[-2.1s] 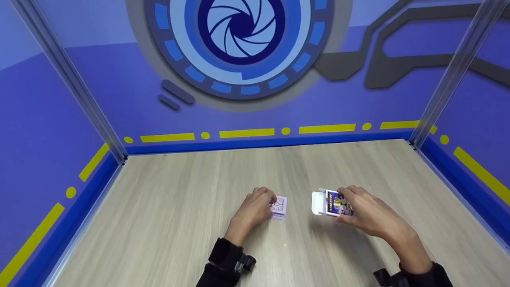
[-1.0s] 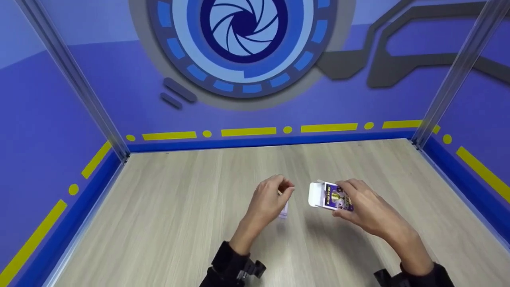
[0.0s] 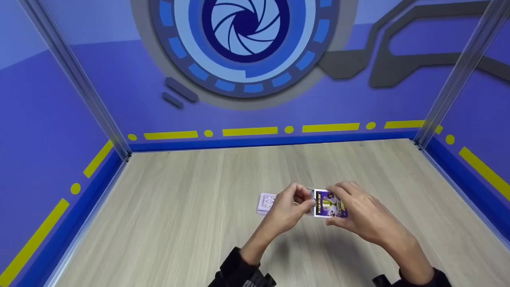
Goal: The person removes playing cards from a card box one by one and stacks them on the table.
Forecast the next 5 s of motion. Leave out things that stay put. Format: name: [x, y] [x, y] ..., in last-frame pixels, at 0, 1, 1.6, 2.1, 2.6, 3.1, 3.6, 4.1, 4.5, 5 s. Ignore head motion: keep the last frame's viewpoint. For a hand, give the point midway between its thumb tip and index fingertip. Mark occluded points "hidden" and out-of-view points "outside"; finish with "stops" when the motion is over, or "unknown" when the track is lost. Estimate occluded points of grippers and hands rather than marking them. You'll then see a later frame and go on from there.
purple and white card box: [329, 203] [329, 203] [332, 202] [331, 204] [337, 200] [343, 202] stops
pink-backed playing card: hidden [311, 203] [311, 202] [304, 206] [292, 197] [277, 197] [277, 202] stops
left hand: [313, 202] [307, 200] [308, 197] [309, 208] [296, 198] [279, 198] [275, 201] [275, 203] [275, 205] [275, 208]
right hand: [328, 208] [328, 208] [330, 207] [329, 208] [339, 206] [347, 207] stops

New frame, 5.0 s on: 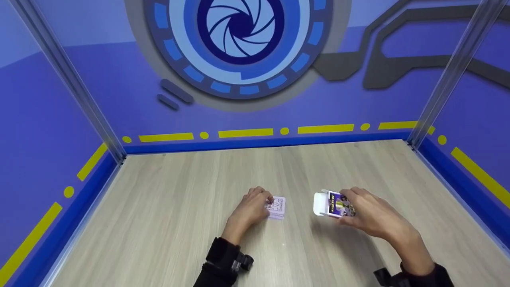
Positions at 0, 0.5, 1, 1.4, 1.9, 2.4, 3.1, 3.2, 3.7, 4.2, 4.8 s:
purple and white card box: [337, 204] [337, 204] [332, 200] [330, 199] [325, 203] [322, 206] [327, 202] [328, 201] [327, 203] [334, 199] [341, 198]
pink-backed playing card: hidden hidden hidden hidden hidden [304, 205] [302, 200] [302, 200] [300, 203] [288, 192] [272, 197]
left hand: [271, 209] [277, 200] [301, 197] [310, 200] [308, 202] [308, 208] [301, 195] [301, 196] [305, 207] [286, 194] [270, 200]
right hand: [341, 210] [341, 210] [335, 205] [329, 204] [324, 207] [322, 210] [326, 206] [327, 206] [325, 208] [336, 204] [343, 204]

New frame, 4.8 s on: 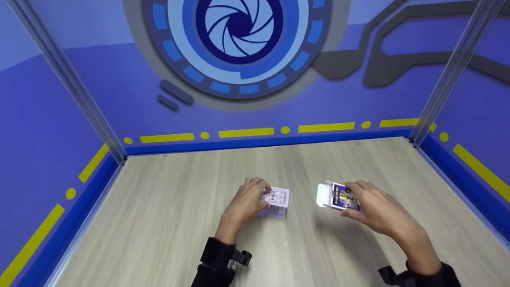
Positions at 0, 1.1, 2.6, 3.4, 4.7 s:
purple and white card box: [342, 197] [340, 200] [332, 197] [327, 202] [330, 199]
pink-backed playing card: [273, 196] [272, 203] [269, 207] stops
left hand: [271, 200] [270, 208] [307, 193] [310, 200] [304, 198]
right hand: [345, 203] [343, 206] [334, 202] [326, 206] [329, 204]

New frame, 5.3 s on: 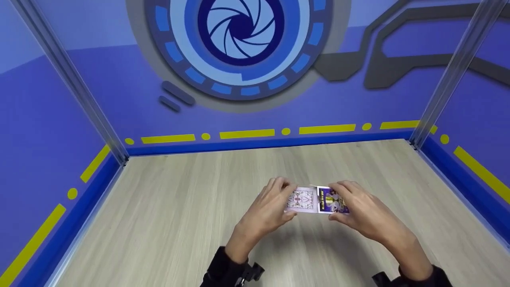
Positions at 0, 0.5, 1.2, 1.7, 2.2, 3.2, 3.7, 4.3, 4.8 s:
purple and white card box: [331, 200] [342, 195] [343, 199] [340, 202] [339, 202] [337, 201] [332, 203] [329, 205] [329, 206]
pink-backed playing card: [298, 199] [281, 191] [275, 198] [275, 201] [272, 204] stops
left hand: [299, 202] [282, 193] [274, 201] [272, 205] [271, 208] [298, 194] [313, 200] [313, 204] [312, 206]
right hand: [331, 204] [346, 200] [347, 206] [344, 209] [343, 210] [342, 208] [334, 208] [330, 211] [328, 211]

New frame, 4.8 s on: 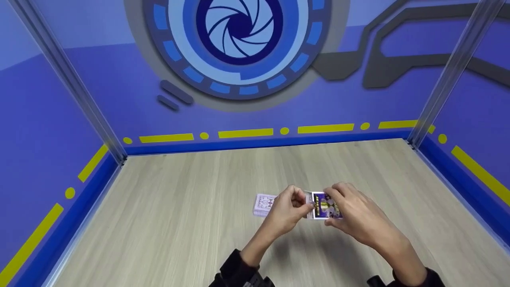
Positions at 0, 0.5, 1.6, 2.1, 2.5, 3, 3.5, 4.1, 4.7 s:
purple and white card box: [327, 206] [331, 201] [335, 200] stops
pink-backed playing card: [309, 205] [305, 200] [289, 199] [272, 196] [269, 200] [270, 202] stops
left hand: [310, 206] [305, 195] [289, 199] [273, 198] [269, 205] [269, 209] [269, 211] [272, 205] [288, 189]
right hand: [326, 211] [330, 206] [338, 206] stops

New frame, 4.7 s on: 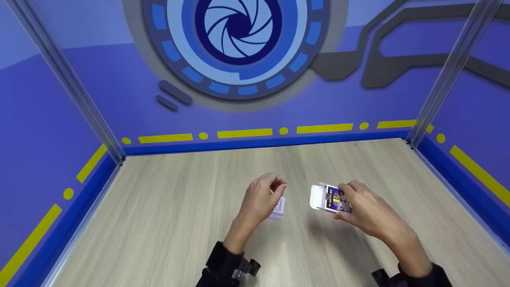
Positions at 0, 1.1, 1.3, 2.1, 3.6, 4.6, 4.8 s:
purple and white card box: [334, 199] [325, 203] [324, 204] [332, 200] [340, 196] stops
pink-backed playing card: hidden hidden [307, 204] [304, 199] [273, 194] [271, 202] [271, 203]
left hand: [287, 189] [309, 203] [309, 205] [304, 197] [272, 201] [270, 208] [270, 209]
right hand: [338, 206] [324, 209] [324, 209] [331, 205] [345, 202] stops

